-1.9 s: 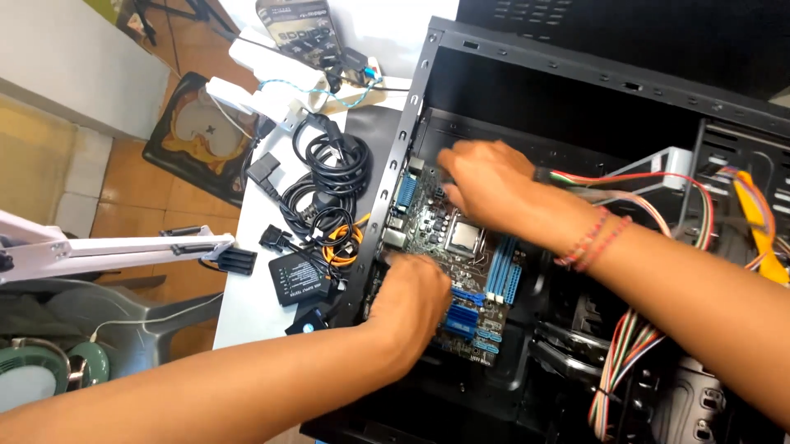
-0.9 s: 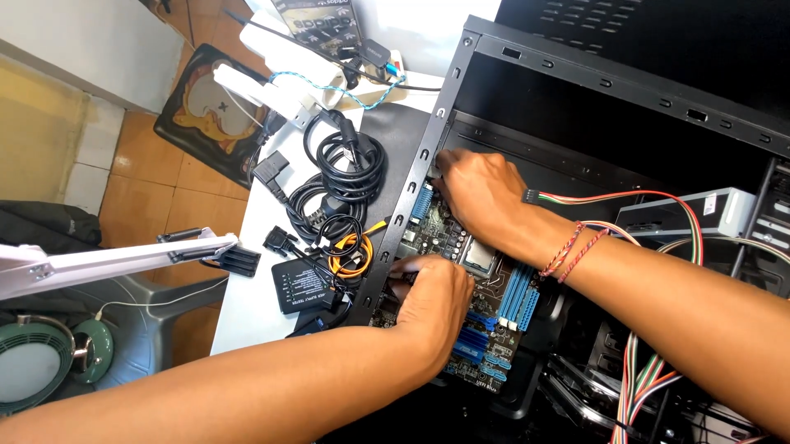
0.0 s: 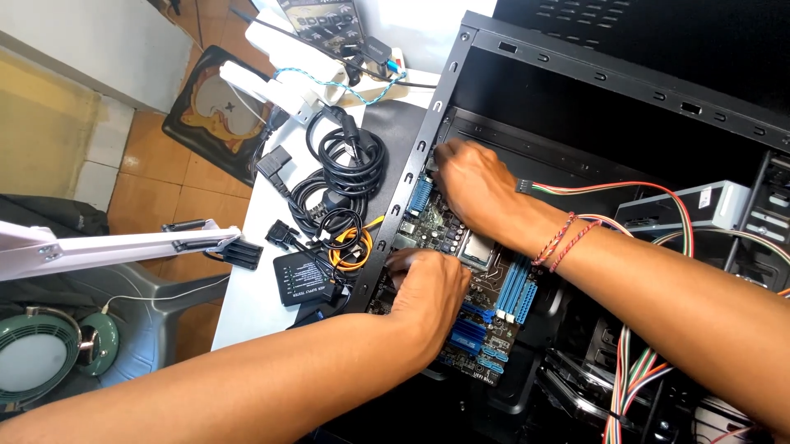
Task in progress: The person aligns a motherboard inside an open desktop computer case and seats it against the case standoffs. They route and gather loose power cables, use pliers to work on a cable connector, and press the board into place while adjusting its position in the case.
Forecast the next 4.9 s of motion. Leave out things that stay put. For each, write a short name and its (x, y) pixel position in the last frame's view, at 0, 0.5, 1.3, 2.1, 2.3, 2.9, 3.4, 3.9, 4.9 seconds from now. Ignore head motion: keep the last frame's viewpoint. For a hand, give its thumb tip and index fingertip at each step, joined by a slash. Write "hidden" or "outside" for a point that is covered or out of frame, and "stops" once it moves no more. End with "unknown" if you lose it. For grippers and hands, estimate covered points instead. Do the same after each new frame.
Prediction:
motherboard with blue slots: (459, 273) (460, 275) (459, 271) (459, 275) (456, 273) (460, 273) (462, 275) (459, 269) (476, 289)
left hand: (415, 296)/(437, 265) (424, 292)/(424, 274) (410, 283)/(418, 282) (401, 289)/(403, 273) (402, 284)/(403, 277) (410, 294)/(421, 265) (388, 286)/(430, 256) (410, 298)/(435, 261) (398, 204)/(410, 180)
right hand: (439, 176)/(442, 166) (466, 178)/(477, 164) (530, 231)/(553, 203) (568, 182)/(578, 179) (565, 180)/(584, 190) (554, 213)/(543, 202) (553, 210)/(538, 203) (547, 204)/(537, 199) (555, 241)/(566, 228)

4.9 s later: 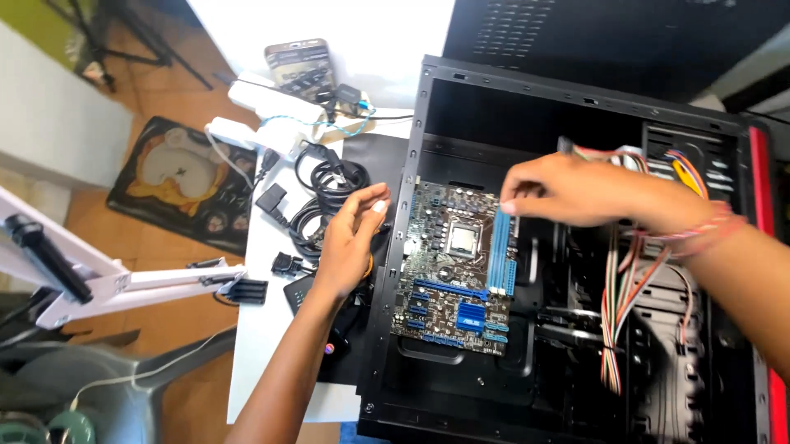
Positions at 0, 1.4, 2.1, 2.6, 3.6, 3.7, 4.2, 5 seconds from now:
bundle of multicolored wires: (636, 253) outside (759, 288) stops
left hand: (379, 208)/(384, 190) (380, 213)/(390, 186) (411, 200)/(419, 176) (387, 198)/(400, 180) (393, 198)/(401, 185) (391, 199)/(398, 185) (390, 204)/(400, 176) (387, 208)/(396, 176)
right hand: (505, 213)/(511, 205) outside (603, 243)/(619, 213) (491, 239)/(514, 230) (506, 234)/(526, 216) (506, 234)/(523, 219) (501, 235)/(522, 222) (502, 239)/(519, 229)

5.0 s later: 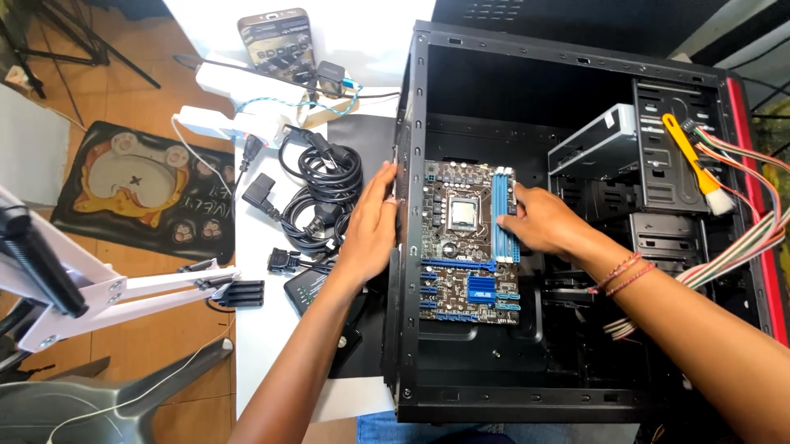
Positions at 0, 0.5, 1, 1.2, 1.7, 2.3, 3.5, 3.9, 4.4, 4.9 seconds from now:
left hand: (388, 199)/(392, 165) (392, 200)/(397, 167) (395, 198)/(400, 167) (394, 197)/(397, 167) (394, 200)/(402, 167) (390, 195)/(404, 166) (392, 196)/(401, 167) (392, 197)/(404, 167) (391, 198)/(404, 173) (393, 197)/(409, 174)
right hand: (500, 221)/(514, 209) (504, 207)/(505, 200) (502, 185)/(505, 155) (502, 174)/(503, 157) (503, 177)/(508, 176) (509, 168)/(507, 168) (423, 184)/(421, 192) (418, 180)/(414, 188) (414, 188)/(408, 191) (413, 191)/(408, 191)

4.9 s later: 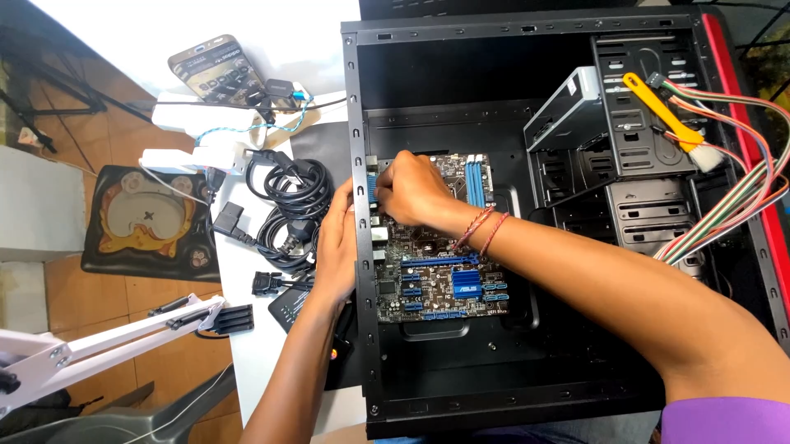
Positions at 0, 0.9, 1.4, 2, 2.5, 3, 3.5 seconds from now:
motherboard with blue slots: (437, 237) (446, 236) (447, 237) (446, 233) (443, 235) (444, 236) (461, 230)
left hand: (353, 204)/(368, 177) (359, 202)/(365, 171) (355, 203)/(362, 170) (353, 203)/(360, 169) (357, 203)/(377, 185) (350, 198)/(365, 175) (343, 205)/(343, 162)
right hand: (380, 192)/(376, 192) (467, 198)/(512, 156) (478, 203)/(502, 182) (474, 199)/(500, 177) (469, 204)/(504, 165) (465, 205)/(486, 191) (483, 198)/(505, 178)

